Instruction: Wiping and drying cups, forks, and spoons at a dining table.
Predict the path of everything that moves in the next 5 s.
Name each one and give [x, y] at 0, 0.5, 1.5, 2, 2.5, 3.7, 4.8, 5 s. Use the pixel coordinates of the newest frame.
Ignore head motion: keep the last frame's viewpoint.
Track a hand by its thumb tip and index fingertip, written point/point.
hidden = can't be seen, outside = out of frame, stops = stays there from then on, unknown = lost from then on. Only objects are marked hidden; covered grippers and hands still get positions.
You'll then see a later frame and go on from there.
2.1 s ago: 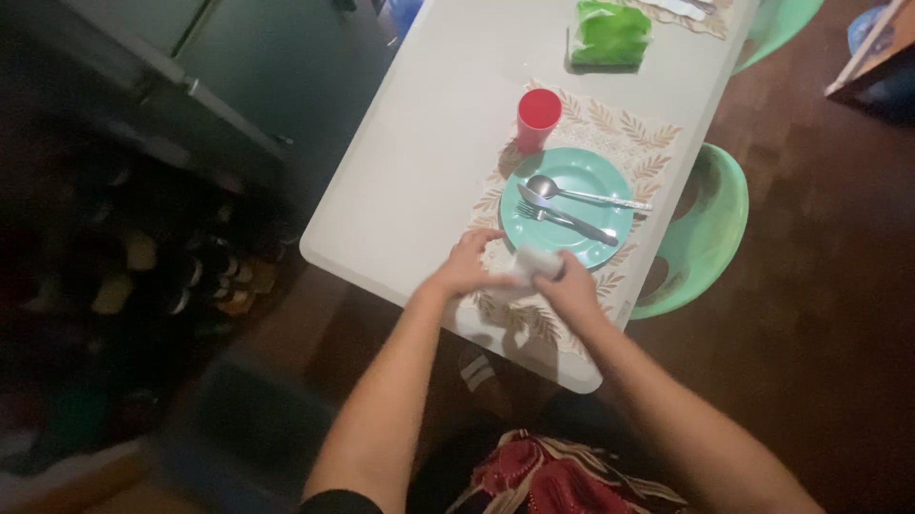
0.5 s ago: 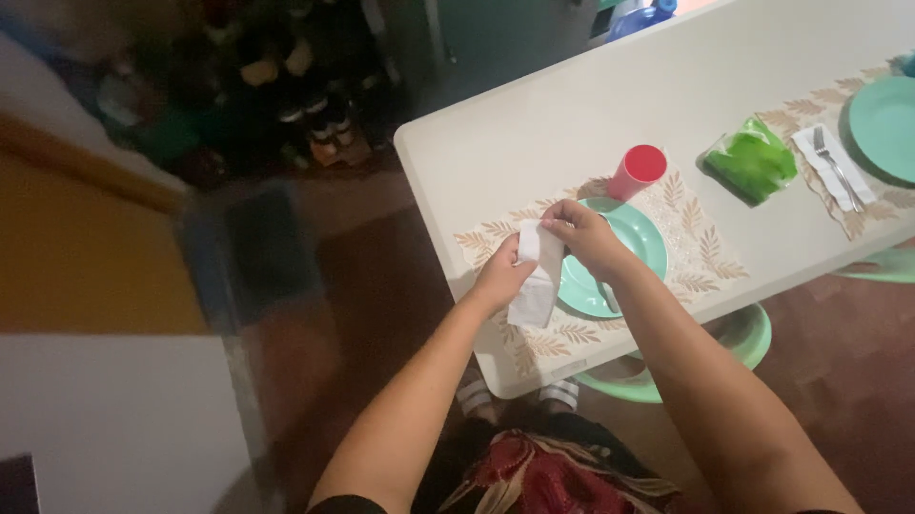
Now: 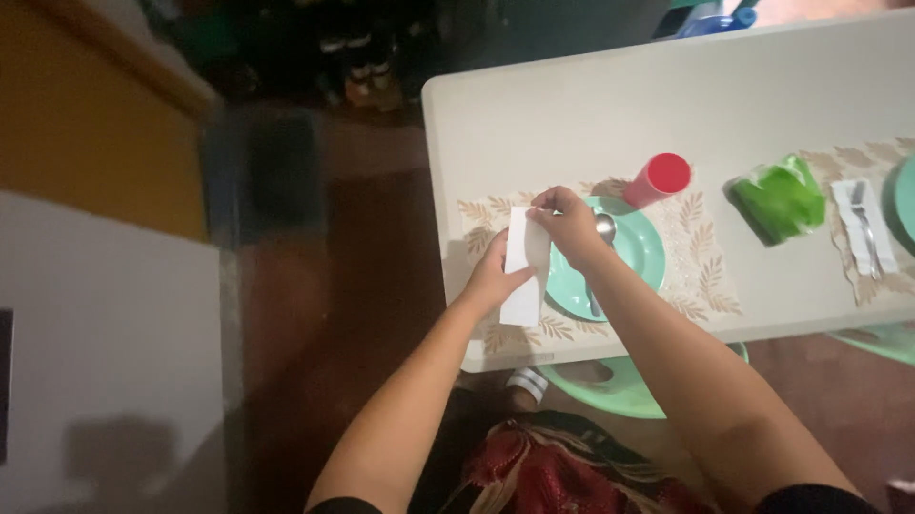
white paper napkin: [523, 266] [523, 280] [515, 265] [500, 265] [506, 258] [472, 311] stops
metal fork: [619, 257] [619, 257] [619, 257] [593, 245] [597, 239] [538, 259] [534, 270] [540, 276]
left hand: [534, 271]/[519, 228] [527, 316]/[524, 296] [526, 308]/[521, 267] [524, 289]/[513, 242] [528, 282]/[513, 240] [517, 293]/[504, 247] [521, 308]/[510, 248] [525, 305]/[511, 250]
right hand: [531, 212]/[536, 207] [528, 245]/[525, 235] [527, 219]/[528, 206] [596, 253]/[594, 241] [598, 254]/[607, 247] [532, 266]/[542, 265] [534, 279]/[536, 272] [541, 277]/[546, 270]

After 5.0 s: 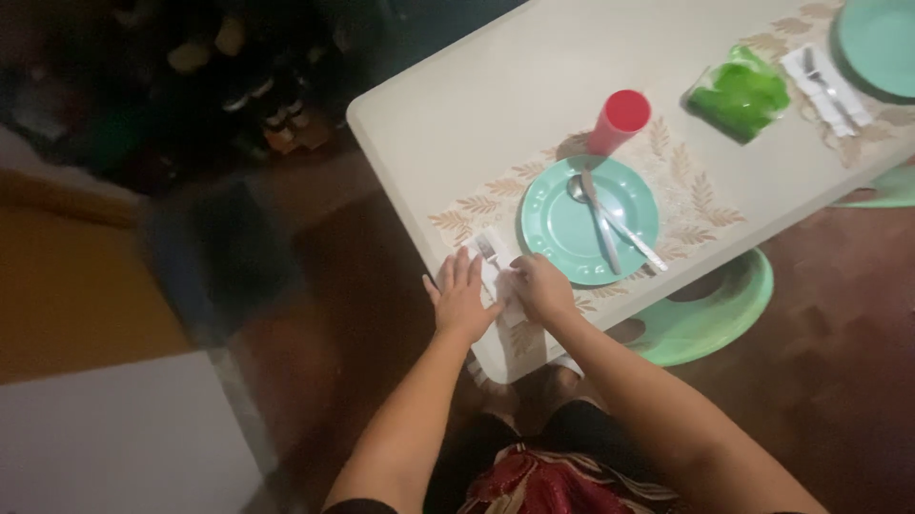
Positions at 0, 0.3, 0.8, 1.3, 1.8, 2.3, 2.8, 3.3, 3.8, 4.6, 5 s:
green plastic napkin pack: [739, 94] [739, 94] [739, 94] [740, 208] [744, 191] [758, 179] [782, 163] [812, 170] [779, 180] [748, 180] [761, 180]
left hand: [502, 306]/[476, 255] [519, 290]/[515, 258] [594, 297]/[605, 275] [631, 287]/[637, 272] [641, 279]/[645, 264] [661, 259]/[665, 232] [672, 212]/[686, 203] [686, 228]/[692, 210] [689, 220]/[694, 212] [662, 200]/[667, 194] [684, 206]/[686, 196]
right hand: [511, 274]/[514, 267] [596, 249]/[601, 238] [687, 209]/[691, 204] [678, 196]/[682, 188] [684, 195]/[683, 185] [701, 194]/[689, 187] [695, 201]/[695, 193] [706, 229]/[712, 189] [712, 226]/[728, 210] [711, 214]/[719, 205] [721, 211]/[726, 207]

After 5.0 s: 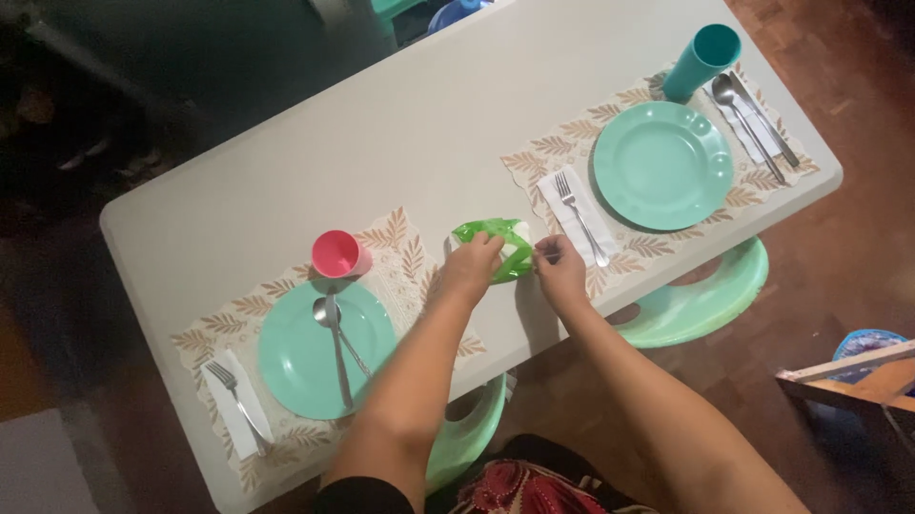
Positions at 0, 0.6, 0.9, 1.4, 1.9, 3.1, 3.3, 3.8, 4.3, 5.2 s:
green plastic napkin pack: [495, 248] [504, 241] [508, 241] [510, 241] [510, 249] [449, 355] stops
white paper napkin: hidden hidden hidden hidden [514, 224] [344, 347] [350, 350] [368, 344] [371, 350] [366, 371]
left hand: [497, 257]/[497, 248] [498, 249]/[496, 241] [509, 238]/[505, 221] [502, 204]/[498, 197] [509, 215]/[507, 205] [284, 307]/[282, 290] [274, 349]/[244, 339] [334, 384]/[324, 358] [330, 381]/[324, 362] [343, 363]/[325, 341]
right hand: [535, 253]/[538, 248] [518, 242]/[525, 229] [520, 235]/[526, 228] [513, 252]/[529, 209] [506, 262]/[529, 207] [396, 334]/[387, 292] [396, 319]/[406, 282] [411, 298]/[410, 291] [423, 332]/[417, 315] [379, 348]/[373, 338]

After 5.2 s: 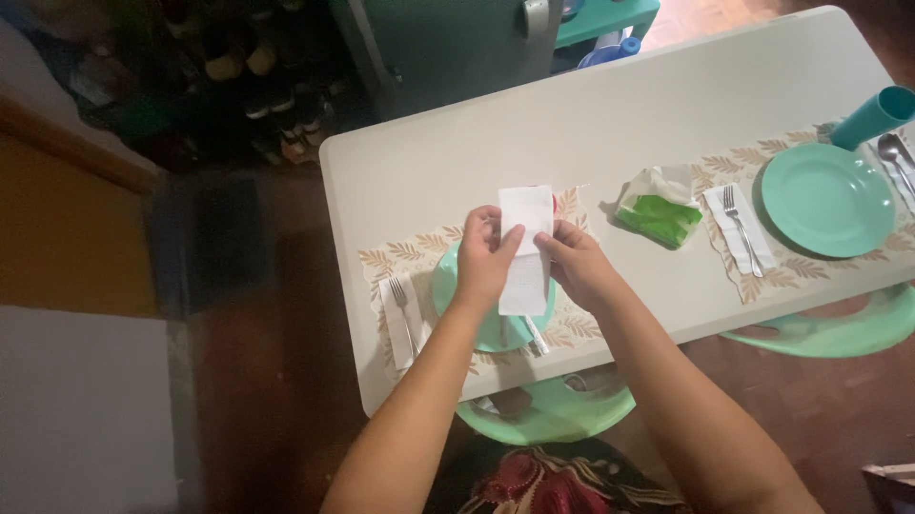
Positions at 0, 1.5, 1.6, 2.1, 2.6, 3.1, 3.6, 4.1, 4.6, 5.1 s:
white paper napkin: [525, 250] [541, 267] [542, 264] [554, 249] [557, 257] [558, 256] [565, 257] [580, 283] [594, 282] [598, 279]
left hand: [520, 228]/[502, 211] [546, 260]/[531, 254] [546, 259]/[533, 253] [542, 263]/[536, 250] [543, 278]/[534, 274] [542, 275]/[521, 270] [547, 287]/[558, 276] [591, 312]/[582, 297] [613, 318]/[601, 304] [626, 315]/[608, 301]
right hand: [541, 235]/[534, 229] [565, 223]/[576, 224] [566, 225]/[575, 222] [564, 228]/[571, 225] [580, 214]/[589, 211] [587, 212]/[597, 209] [578, 204]/[587, 201] [591, 251]/[596, 237] [592, 250]/[599, 237] [596, 243]/[593, 238]

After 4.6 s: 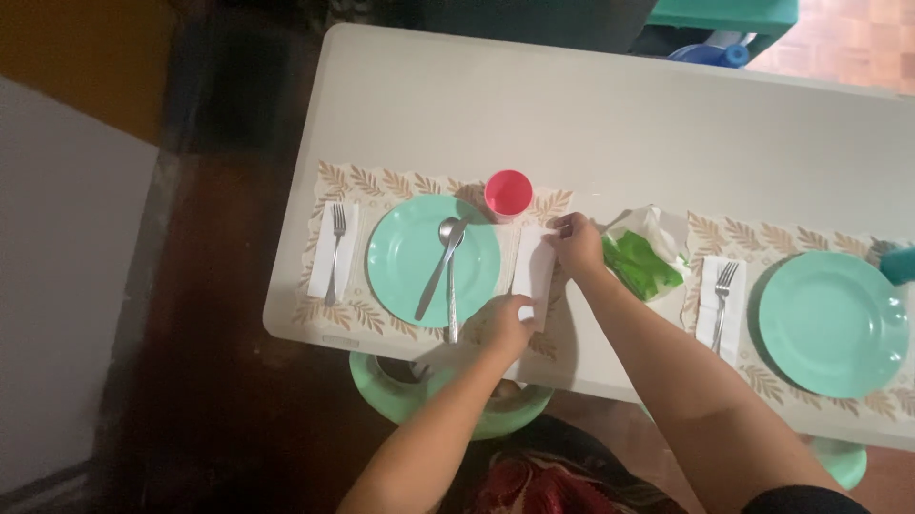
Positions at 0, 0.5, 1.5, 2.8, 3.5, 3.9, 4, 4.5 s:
white paper napkin: [533, 276] [536, 275] [543, 273] [547, 271] [551, 269] [549, 266] [550, 263] [547, 258]
left hand: [536, 321]/[531, 302] [547, 325]/[537, 303] [535, 312]/[523, 284] [532, 310]/[528, 296] [541, 315]/[539, 304] [537, 313]/[550, 295] stops
right hand: [546, 238]/[559, 226] [550, 234]/[551, 226] [557, 230]/[563, 223] [551, 226]/[555, 217] [553, 222]/[555, 213] [553, 219]/[554, 212] [554, 219]/[554, 210] [572, 219]/[568, 209]

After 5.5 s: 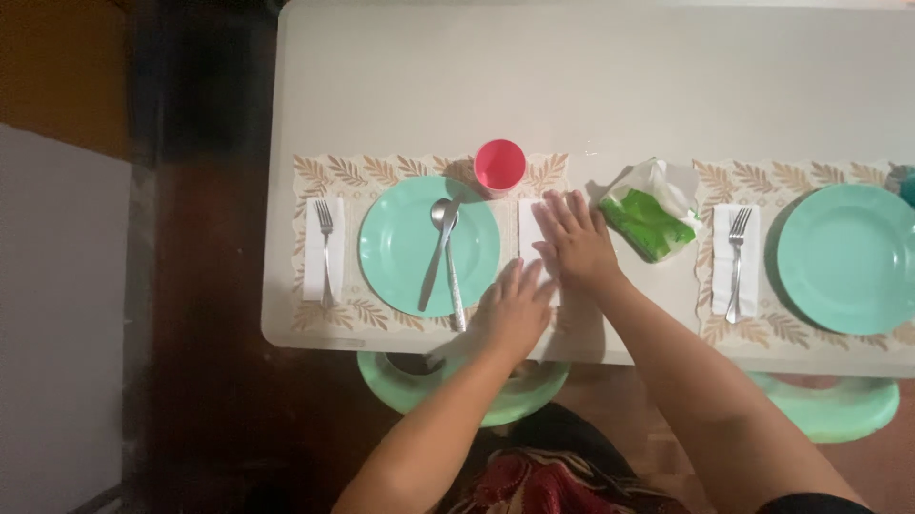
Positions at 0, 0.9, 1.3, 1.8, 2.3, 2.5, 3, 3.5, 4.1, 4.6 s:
metal spoon: [450, 260] [470, 247] [590, 232] [637, 221] [630, 219] [630, 221] [612, 229] [609, 225] stops
metal table knife: [437, 256] [479, 242] [558, 243] [580, 225] [600, 234] [606, 235] [639, 224] [638, 221] [629, 221] [624, 224]
left hand: [548, 311]/[553, 284] [481, 266]/[477, 262] [558, 259]/[549, 254] [574, 242]/[565, 239] [587, 245]/[579, 243] [590, 236]/[584, 240] [599, 236]/[590, 225] [602, 244]/[597, 219] [599, 252]/[595, 214] [597, 249]/[594, 210]
right hand: [538, 245]/[540, 204] [489, 261]/[494, 254] [583, 247]/[593, 234] [621, 239]/[626, 229] [614, 239]/[617, 232] [610, 240]/[613, 234] [607, 242]/[610, 240] [618, 241]/[621, 236] [615, 248]/[619, 235] [611, 246]/[619, 230]

